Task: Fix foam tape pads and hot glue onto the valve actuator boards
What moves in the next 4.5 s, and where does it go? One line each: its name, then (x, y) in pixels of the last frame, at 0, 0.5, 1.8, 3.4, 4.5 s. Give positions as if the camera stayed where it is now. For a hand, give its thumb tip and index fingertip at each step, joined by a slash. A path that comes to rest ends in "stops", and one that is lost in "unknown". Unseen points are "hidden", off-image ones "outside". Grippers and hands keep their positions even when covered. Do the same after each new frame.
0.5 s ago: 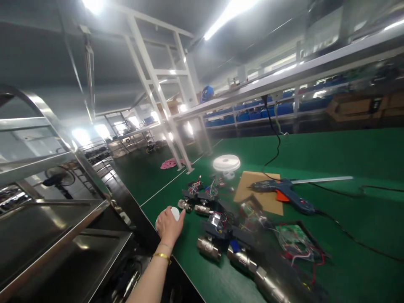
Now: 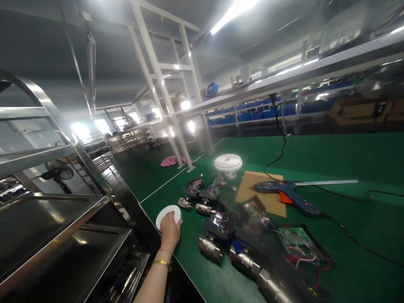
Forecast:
white foam tape roll: (168, 218) (241, 244) outside hidden hidden
left hand: (180, 219)/(175, 213) (260, 273)/(248, 239) outside unknown

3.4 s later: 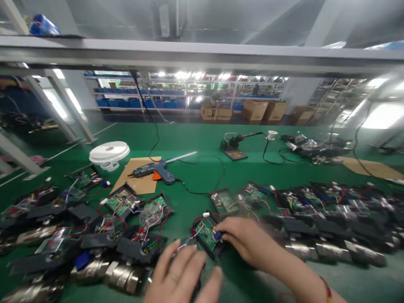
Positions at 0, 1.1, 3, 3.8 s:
valve actuator with wired circuit board: (197, 246) (190, 256) (221, 254) (226, 247)
left hand: (207, 273)/(222, 266) (215, 257)/(214, 251) unknown
right hand: (225, 235)/(215, 235) (226, 251)/(216, 253) (224, 246)/(203, 231) (180, 217)/(160, 193)

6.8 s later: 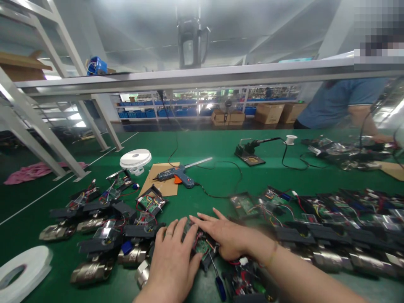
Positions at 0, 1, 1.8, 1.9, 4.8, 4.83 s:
white foam tape roll: (22, 274) (22, 274) (22, 274) (22, 274) (8, 276) (8, 276)
valve actuator with wired circuit board: (196, 259) (181, 262) (180, 259) (181, 260) (178, 248) (178, 248)
left hand: (193, 248)/(197, 227) (189, 241)/(190, 223) (181, 253)/(179, 240) (180, 257)/(179, 244) (49, 261)/(28, 263) (48, 263)/(29, 263)
right hand: (226, 252)/(190, 219) (225, 252)/(194, 232) stops

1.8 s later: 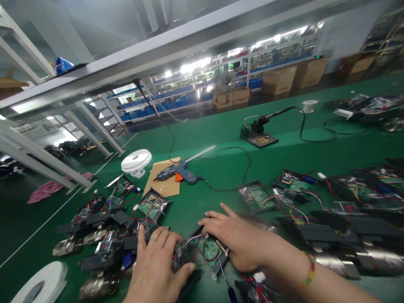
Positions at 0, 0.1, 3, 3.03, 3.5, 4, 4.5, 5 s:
white foam tape roll: (39, 286) (39, 286) (26, 297) (26, 297) (32, 296) (26, 302) (179, 236) (189, 230)
valve actuator with wired circuit board: (191, 261) (192, 262) (190, 248) (190, 248) (190, 248) (196, 256) (207, 273) (208, 264)
left hand: (186, 262)/(182, 247) (185, 267)/(183, 252) (66, 275)/(48, 279) (65, 277)/(48, 279) (66, 282)/(55, 276) (50, 296)/(45, 283) (194, 239)/(194, 220) (194, 239)/(197, 215)

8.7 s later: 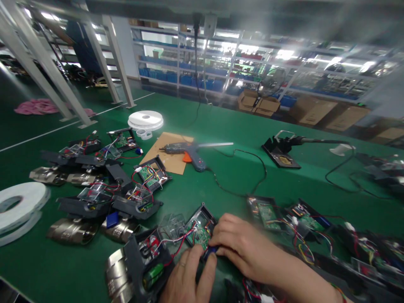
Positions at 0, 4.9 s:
valve actuator with wired circuit board: (161, 255) (209, 256)
valve actuator with wired circuit board: (138, 200) (141, 219)
left hand: (197, 267)/(209, 255) (163, 233)/(173, 228)
right hand: (217, 248)/(210, 251) (191, 217)/(192, 217)

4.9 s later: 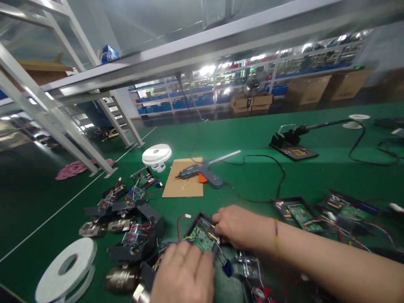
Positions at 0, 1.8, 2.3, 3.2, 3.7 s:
white foam tape roll: (66, 268) (40, 279) (52, 273) (156, 247) (179, 233)
valve actuator with wired circuit board: (180, 252) hidden hidden (193, 262) (201, 264)
left hand: (204, 262)/(211, 255) (91, 254)/(70, 256) (81, 271)/(77, 259) (174, 255)/(169, 236) (186, 245)/(183, 226)

